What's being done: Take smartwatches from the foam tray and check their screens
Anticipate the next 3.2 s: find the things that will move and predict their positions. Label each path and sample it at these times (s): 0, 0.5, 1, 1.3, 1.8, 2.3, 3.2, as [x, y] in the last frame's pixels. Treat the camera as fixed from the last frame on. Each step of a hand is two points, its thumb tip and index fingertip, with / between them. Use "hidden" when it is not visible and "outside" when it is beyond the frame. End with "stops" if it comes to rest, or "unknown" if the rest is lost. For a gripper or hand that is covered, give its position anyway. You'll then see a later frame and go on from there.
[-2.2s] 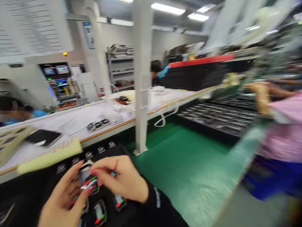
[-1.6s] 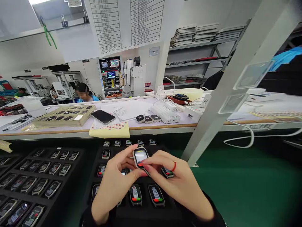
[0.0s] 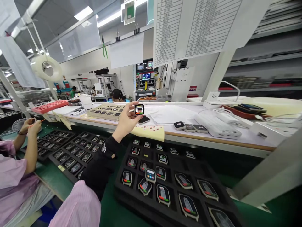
silver smartwatch without strap: [139, 110] [152, 139] [160, 155] [171, 159] [176, 162] [179, 163] [179, 164]
clear screen protector film: hidden hidden [197, 168] [185, 161] [178, 161] [180, 162] [180, 163]
left hand: [143, 115]/[139, 104] [164, 141]/[158, 133] [171, 159]/[165, 147] [176, 169]/[170, 145] [178, 172]/[179, 149] [181, 172]/[181, 149] [181, 173]/[183, 150]

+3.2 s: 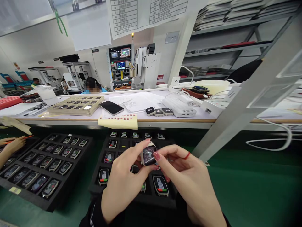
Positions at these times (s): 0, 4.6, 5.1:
silver smartwatch without strap: [150, 155] [138, 145] [137, 146]
left hand: [152, 164]/[152, 141] [142, 144]/[141, 135] [137, 146]/[140, 135]

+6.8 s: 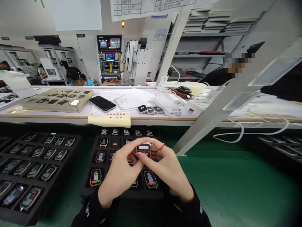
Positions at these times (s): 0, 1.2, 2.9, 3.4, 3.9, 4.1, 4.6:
silver smartwatch without strap: hidden hidden hidden [116, 162] [119, 164] [119, 165] [134, 168]
left hand: [143, 156]/[148, 138] [148, 164]/[143, 138] [49, 96]/[44, 95] [72, 98]/[78, 93] [123, 174]/[121, 157] [123, 175]/[120, 160] [143, 185]/[138, 159]
right hand: [138, 152]/[136, 141] [152, 146]/[132, 142] unknown

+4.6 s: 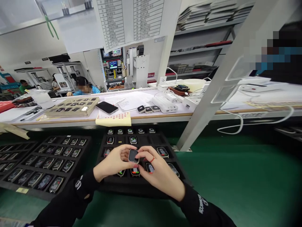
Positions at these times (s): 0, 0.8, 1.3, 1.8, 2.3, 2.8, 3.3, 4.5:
silver smartwatch without strap: [134, 156] [139, 158] [145, 142] [149, 138] [146, 125] [162, 136] [169, 140] [169, 144]
clear screen protector film: hidden hidden hidden hidden [160, 122] [164, 122] [169, 122] [169, 124]
left hand: [140, 168]/[138, 150] [143, 171]/[142, 150] [149, 152]/[146, 131] [150, 145]/[152, 127] [149, 133]/[147, 115] [163, 144]/[165, 125] [171, 149]/[174, 127] [174, 155]/[174, 129]
right hand: [142, 162]/[136, 159] [145, 154]/[144, 158] [153, 139]/[143, 147] [154, 134]/[144, 139] [165, 130]/[159, 125] [169, 135]/[161, 124] [177, 137]/[164, 126] [177, 140]/[161, 129]

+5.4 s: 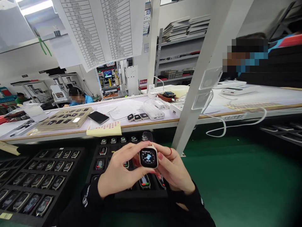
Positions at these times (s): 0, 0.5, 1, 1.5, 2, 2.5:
silver smartwatch without strap: [149, 158] [147, 159] [141, 148] [145, 149] stops
left hand: [155, 170]/[151, 142] [154, 173]/[150, 144] [142, 156]/[143, 137] [144, 157]/[147, 139] [143, 156]/[146, 138] [144, 158]/[146, 139]
right hand: [157, 153]/[142, 143] [154, 154]/[143, 143] [149, 142]/[139, 137] [147, 148]/[141, 136] [142, 148]/[138, 135] [148, 143]/[137, 138]

